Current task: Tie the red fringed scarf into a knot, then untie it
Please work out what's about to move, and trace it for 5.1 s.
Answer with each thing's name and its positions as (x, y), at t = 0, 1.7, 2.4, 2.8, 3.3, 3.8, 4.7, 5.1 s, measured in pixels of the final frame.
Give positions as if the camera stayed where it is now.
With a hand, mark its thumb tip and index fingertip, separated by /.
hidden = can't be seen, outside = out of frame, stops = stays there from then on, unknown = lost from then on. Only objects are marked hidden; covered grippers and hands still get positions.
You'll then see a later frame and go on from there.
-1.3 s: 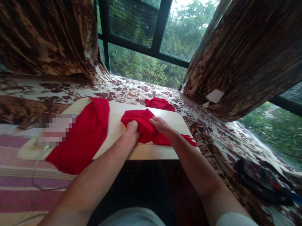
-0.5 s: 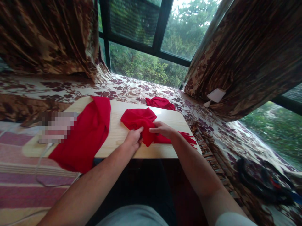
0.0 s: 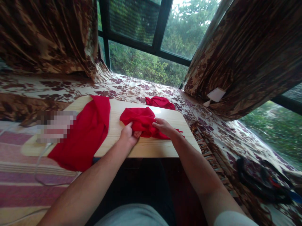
left hand: (134, 122)/(137, 119) (135, 144)/(135, 145) (139, 128)/(138, 119) (142, 123)/(140, 120) (138, 120)/(141, 118) (141, 121)/(142, 118) (148, 131)/(142, 123) (148, 132)/(146, 132)
right hand: (150, 124)/(152, 125) (157, 116)/(156, 120) (149, 117)/(150, 119) (153, 116)/(153, 117) (142, 130)/(143, 125) (149, 120)/(146, 121) (150, 125)/(146, 126) (151, 126)/(147, 124)

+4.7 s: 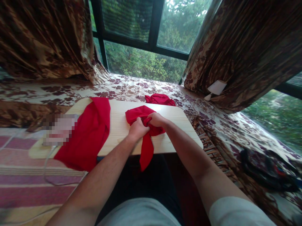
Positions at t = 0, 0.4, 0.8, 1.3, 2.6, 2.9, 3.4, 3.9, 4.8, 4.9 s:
left hand: (149, 128)/(143, 120) (149, 130)/(147, 130) (149, 130)/(148, 127) (148, 133)/(146, 129) (142, 142)/(141, 145) (141, 139)/(141, 140) (149, 140)/(148, 137) unknown
right hand: (151, 123)/(147, 123) (152, 123)/(147, 121) (152, 122)/(148, 120) (152, 122)/(148, 119) (152, 121)/(148, 120) (152, 122)/(148, 120) (153, 121)/(148, 119) (152, 117)/(149, 116) (151, 121)/(149, 122) (151, 121)/(149, 122)

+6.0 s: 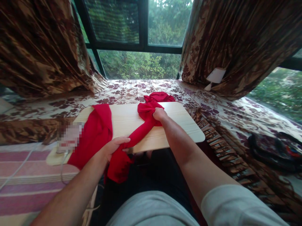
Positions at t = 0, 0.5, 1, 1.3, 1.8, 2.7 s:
left hand: (130, 141)/(132, 142) (120, 156)/(120, 158) (120, 160)/(128, 155) (125, 164)/(129, 158) (127, 159)/(129, 158) (149, 110)/(150, 113)
right hand: (154, 113)/(154, 112) (153, 112)/(154, 112) (154, 113)/(154, 112) (153, 113)/(154, 112) (153, 106)/(153, 106) (154, 112)/(154, 114)

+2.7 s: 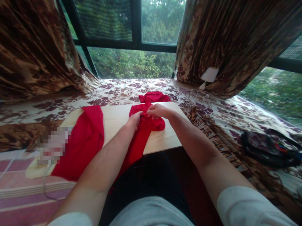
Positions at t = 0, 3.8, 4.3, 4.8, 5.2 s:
left hand: (143, 111)/(145, 115) (136, 114)/(134, 115) (133, 115)/(131, 115) (131, 119)/(129, 118) (144, 114)/(147, 109)
right hand: (149, 114)/(149, 116) (144, 122)/(145, 120) unknown

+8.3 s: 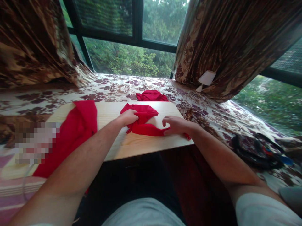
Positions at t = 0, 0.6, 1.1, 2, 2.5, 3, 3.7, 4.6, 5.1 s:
red fringed scarf: (144, 122) (143, 122) (145, 120) (140, 118) (144, 122) (145, 122) (139, 126) stops
left hand: (136, 120)/(139, 120) (138, 120)/(140, 119) (143, 125)/(141, 121) (138, 133)/(142, 130) (143, 140)/(145, 137) (144, 144)/(149, 136) (143, 144)/(137, 136) (136, 140)/(135, 137) (145, 140)/(138, 140)
right hand: (164, 131)/(163, 126) (148, 132)/(147, 127) (149, 126)/(150, 123) (149, 95)/(148, 95) (155, 102)/(153, 97) (152, 97)/(154, 99) (146, 124)/(147, 126) stops

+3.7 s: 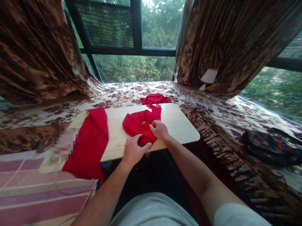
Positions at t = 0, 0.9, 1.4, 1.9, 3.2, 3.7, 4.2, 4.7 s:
left hand: (149, 143)/(142, 135) (142, 139)/(141, 136) (150, 139)/(144, 139) (146, 140)/(143, 139) (144, 139)/(142, 138) (141, 137)/(137, 136) (139, 136)/(135, 132) (149, 137)/(145, 136)

